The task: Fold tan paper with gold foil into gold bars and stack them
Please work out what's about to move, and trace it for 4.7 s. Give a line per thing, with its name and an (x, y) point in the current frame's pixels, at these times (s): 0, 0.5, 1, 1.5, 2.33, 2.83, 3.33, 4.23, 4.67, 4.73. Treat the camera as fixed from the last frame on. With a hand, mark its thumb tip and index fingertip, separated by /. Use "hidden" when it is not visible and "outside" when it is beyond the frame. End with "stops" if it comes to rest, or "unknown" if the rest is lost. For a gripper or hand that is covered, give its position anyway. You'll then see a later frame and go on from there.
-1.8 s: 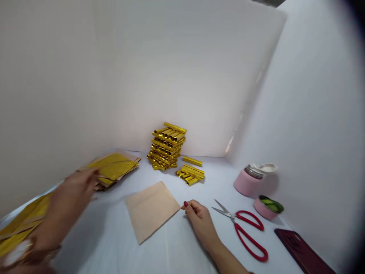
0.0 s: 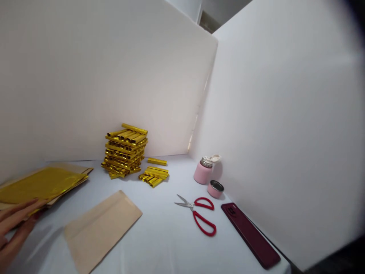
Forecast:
tan paper sheet with gold foil: (103, 229) (103, 229) (113, 227) (120, 229) (123, 233) (123, 236) (124, 242) (125, 235) (124, 233) (125, 231)
green cucumber piece: hidden (214, 183) (221, 187) (215, 187) stops

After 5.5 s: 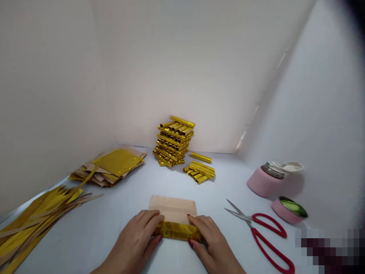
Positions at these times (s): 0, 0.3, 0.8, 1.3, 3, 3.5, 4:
tan paper sheet with gold foil: (174, 218) (173, 221) (174, 219) (173, 218) (180, 224) (183, 234) (181, 227)
left hand: (157, 233)/(165, 220) (159, 238)/(161, 247) (158, 235)/(161, 246) (153, 229)/(158, 229) (155, 251)/(164, 232) (163, 246)/(163, 217) (166, 250)/(172, 208)
right hand: (194, 237)/(187, 216) (198, 242)/(189, 245) (193, 236)/(193, 247) (191, 228)/(196, 239) (187, 271)/(184, 253) unknown

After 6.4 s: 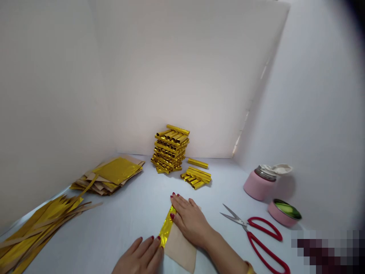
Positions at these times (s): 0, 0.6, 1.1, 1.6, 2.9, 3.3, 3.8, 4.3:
tan paper sheet with gold foil: (178, 237) (174, 233) (174, 238) (171, 238) (170, 231) stops
left hand: (160, 267)/(163, 245) (174, 255)/(174, 225) (168, 258)/(170, 226) (155, 252)/(159, 221) (166, 251)/(167, 250) (155, 239)/(158, 246) (152, 237)/(157, 232) (152, 237)/(156, 230)
right hand: (172, 214)/(170, 198) (177, 236)/(180, 214) (179, 243)/(180, 215) (188, 232)/(189, 209) (189, 248)/(180, 248) (189, 235)/(191, 247) (191, 236)/(195, 243) (192, 235)/(193, 241)

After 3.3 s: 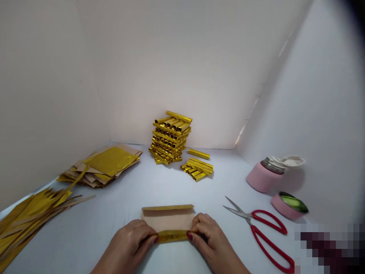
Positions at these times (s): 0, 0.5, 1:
left hand: (153, 235)/(157, 242) (150, 233)/(156, 227) (150, 233)/(154, 226)

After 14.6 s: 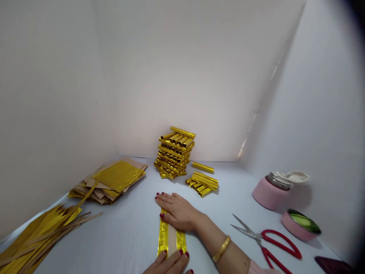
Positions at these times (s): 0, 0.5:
tan paper sheet with gold foil: (172, 236) (172, 228)
right hand: (160, 217)/(154, 199) (165, 197)/(159, 186)

